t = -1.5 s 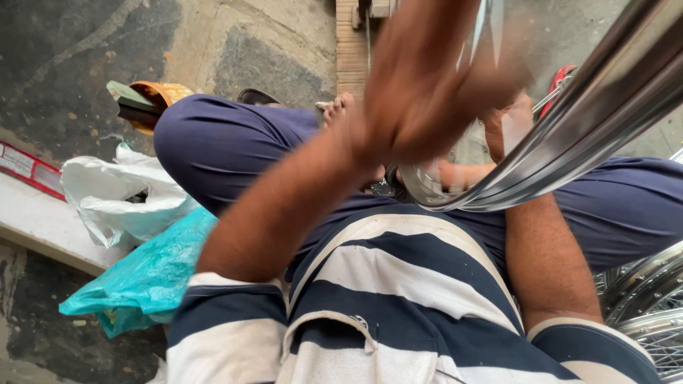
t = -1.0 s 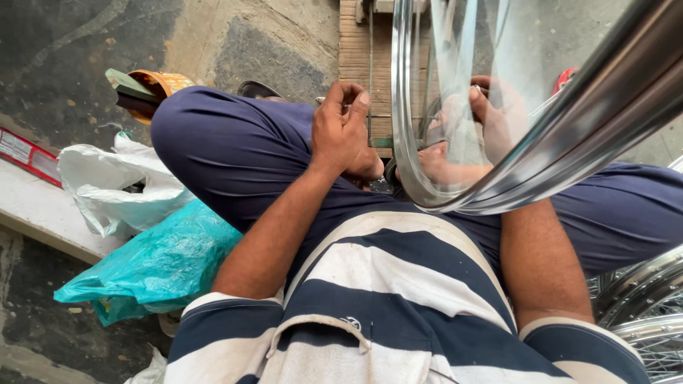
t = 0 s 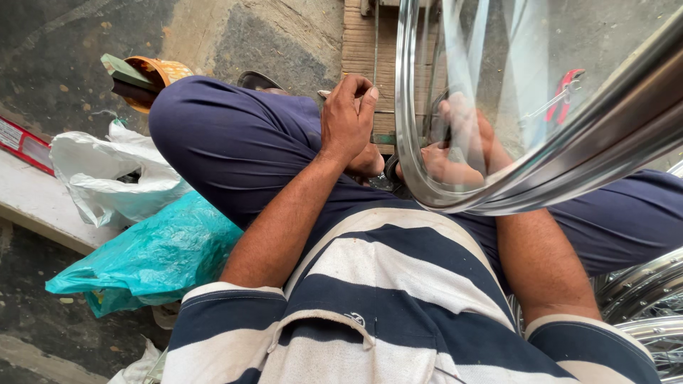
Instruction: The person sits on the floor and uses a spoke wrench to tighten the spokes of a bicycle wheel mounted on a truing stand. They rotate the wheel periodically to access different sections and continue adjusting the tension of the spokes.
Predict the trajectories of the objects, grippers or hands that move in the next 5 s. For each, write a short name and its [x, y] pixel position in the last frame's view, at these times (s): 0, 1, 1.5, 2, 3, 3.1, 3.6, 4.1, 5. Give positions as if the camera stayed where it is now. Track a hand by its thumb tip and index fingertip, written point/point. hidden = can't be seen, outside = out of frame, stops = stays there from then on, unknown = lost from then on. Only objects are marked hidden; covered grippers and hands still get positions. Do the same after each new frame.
chrome spoked bicycle wheel: [523, 75] [520, 77] [522, 81] [529, 50] [556, 32] [559, 36] [550, 42] [511, 79] [510, 82]
small round metal spoke wrench: hidden hidden [452, 99] [457, 82] [417, 112] [419, 115] [412, 107] [442, 89] hidden
left hand: [375, 89]/[369, 88] [410, 184]/[401, 172] [406, 186]/[404, 175] [410, 60]/[405, 40] [426, 71]/[431, 68] [427, 71]/[431, 67] [422, 74]/[425, 67] [414, 148]/[415, 134] [390, 170]/[390, 159]
right hand: [447, 103]/[440, 113] [456, 96]/[442, 115] [452, 98]/[440, 117] [451, 95]/[451, 87] [417, 121]/[424, 100] [413, 125]/[427, 105] [410, 117]/[409, 92] [447, 95]/[447, 88] [456, 106]/[445, 115]

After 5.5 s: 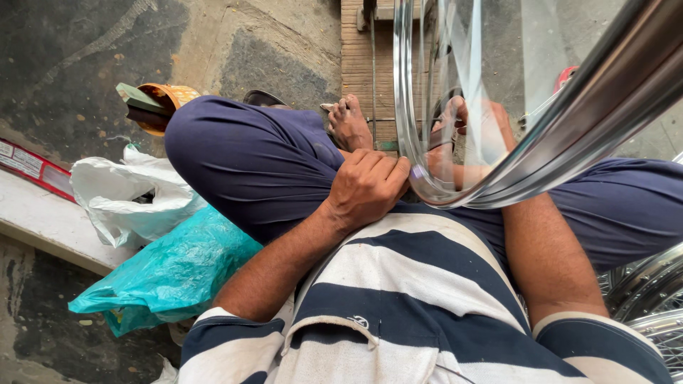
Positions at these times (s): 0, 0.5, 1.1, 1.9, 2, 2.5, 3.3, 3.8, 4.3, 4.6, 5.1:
chrome spoked bicycle wheel: [512, 75] [513, 76] [513, 76] [512, 76] [512, 75] [513, 75] [509, 68] outside [490, 51] [506, 54] [507, 56]
left hand: [406, 175]/[402, 160] [408, 175]/[403, 159] [409, 176]/[404, 160] [410, 177]/[404, 160] [409, 177]/[404, 160] [410, 178]/[405, 161] [391, 159]/[398, 141] [400, 182]/[403, 166] [418, 205]/[410, 189] [420, 194]/[413, 182] [412, 190]/[407, 179]
right hand: [451, 97]/[445, 113] [458, 99]/[451, 113] [455, 101]/[452, 117] [454, 102]/[449, 118] [455, 101]/[448, 114] [456, 98]/[451, 115] [449, 119]/[459, 106] [428, 87]/[426, 91] [443, 91]/[444, 93] stops

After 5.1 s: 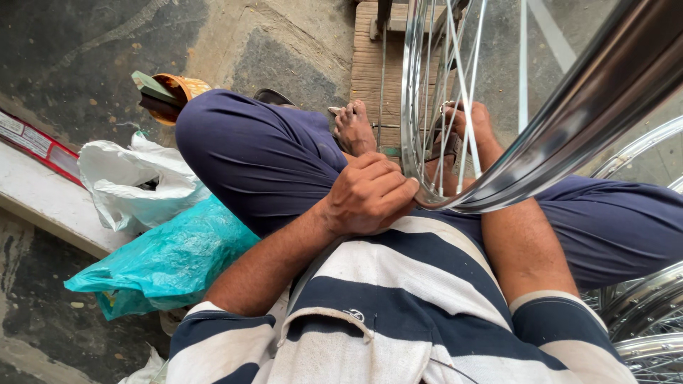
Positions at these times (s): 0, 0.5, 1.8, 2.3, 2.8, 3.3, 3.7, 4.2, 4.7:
chrome spoked bicycle wheel: [512, 80] [539, 62] [555, 42] [555, 45] [555, 42] outside outside outside outside
small round metal spoke wrench: [448, 108] [478, 80] [427, 119] [439, 114] hidden hidden hidden hidden hidden
left hand: [417, 196]/[413, 184] [405, 115]/[405, 108] [433, 83]/[432, 76] [436, 88]/[426, 83] [440, 96]/[434, 86] [426, 105]/[423, 89] [426, 111]/[422, 95] [419, 93]/[411, 82] [513, 177]/[484, 155]
right hand: [447, 108]/[446, 109] [472, 87]/[473, 82] [428, 124]/[420, 104] [443, 108]/[443, 95] [433, 109]/[440, 101] [409, 128]/[413, 107] [405, 130]/[408, 106] [412, 115]/[412, 106] [417, 112]/[423, 98]

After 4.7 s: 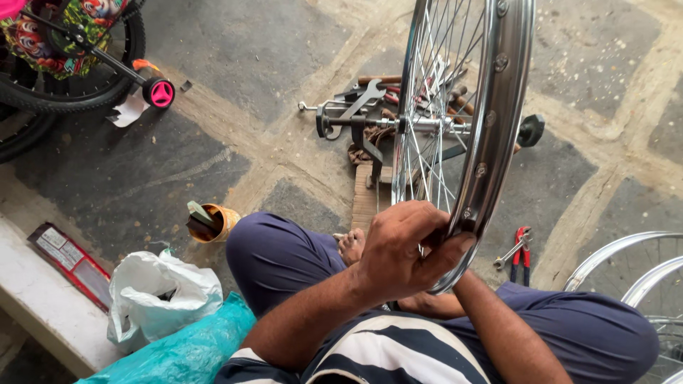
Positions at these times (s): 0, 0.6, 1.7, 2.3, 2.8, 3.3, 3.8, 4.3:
chrome spoked bicycle wheel: [457, 126] [459, 120] [459, 120] [459, 120] [468, 172] [468, 185] [468, 198] [468, 198]
left hand: [467, 244]/[451, 234] [385, 267]/[383, 261] [370, 236]/[368, 230] [377, 191]/[368, 191] [411, 147]/[408, 140] [375, 215]/[368, 210] [377, 233]/[370, 222] [378, 230]/[369, 221]
right hand: [406, 232]/[410, 222] [448, 221]/[455, 217] [427, 260]/[424, 248] [443, 177]/[447, 173] [461, 138]/[474, 134] unknown

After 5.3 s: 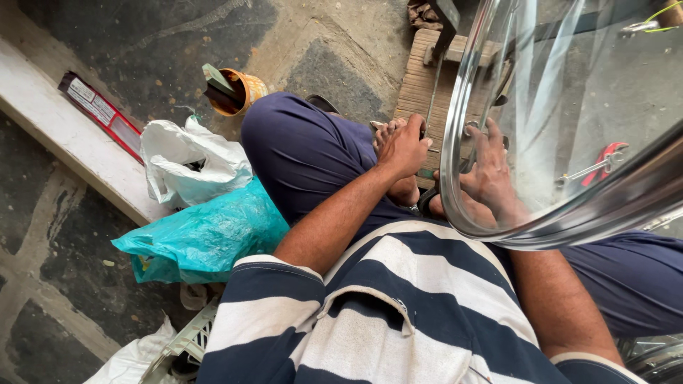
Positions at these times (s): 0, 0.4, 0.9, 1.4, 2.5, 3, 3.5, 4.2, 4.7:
chrome spoked bicycle wheel: [560, 107] [560, 107] [560, 107] [560, 107] [560, 107] [608, 74] outside [543, 28] [519, 19]
left hand: [430, 142]/[421, 129] [430, 139]/[422, 127] [430, 141]/[422, 127] outside [397, 144]/[395, 133] [470, 223]/[441, 140] [518, 225]/[504, 189] [457, 38]/[447, 9] [452, 34]/[447, 2]
right hand: [438, 178]/[471, 128] [443, 182]/[474, 124] [446, 176]/[479, 126] [448, 168]/[470, 139] [426, 175]/[451, 131] [423, 173]/[450, 130] [492, 146]/[521, 111] [581, 33]/[585, 16] [590, 30]/outside

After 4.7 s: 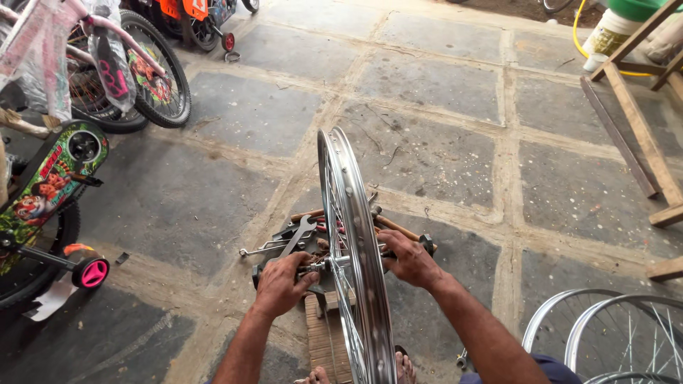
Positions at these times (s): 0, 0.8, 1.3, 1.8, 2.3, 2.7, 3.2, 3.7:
chrome spoked bicycle wheel: [354, 256] [355, 258] [357, 263] [366, 256] [380, 251] [376, 251] [375, 259] [365, 256]
right hand: [385, 253]/[378, 238] [377, 254]/[379, 242] [385, 260]/[383, 258] [385, 255]/[387, 253] [369, 277]/[372, 250] [369, 275]/[373, 249] [388, 252]/[388, 238] [382, 250]/[381, 247]

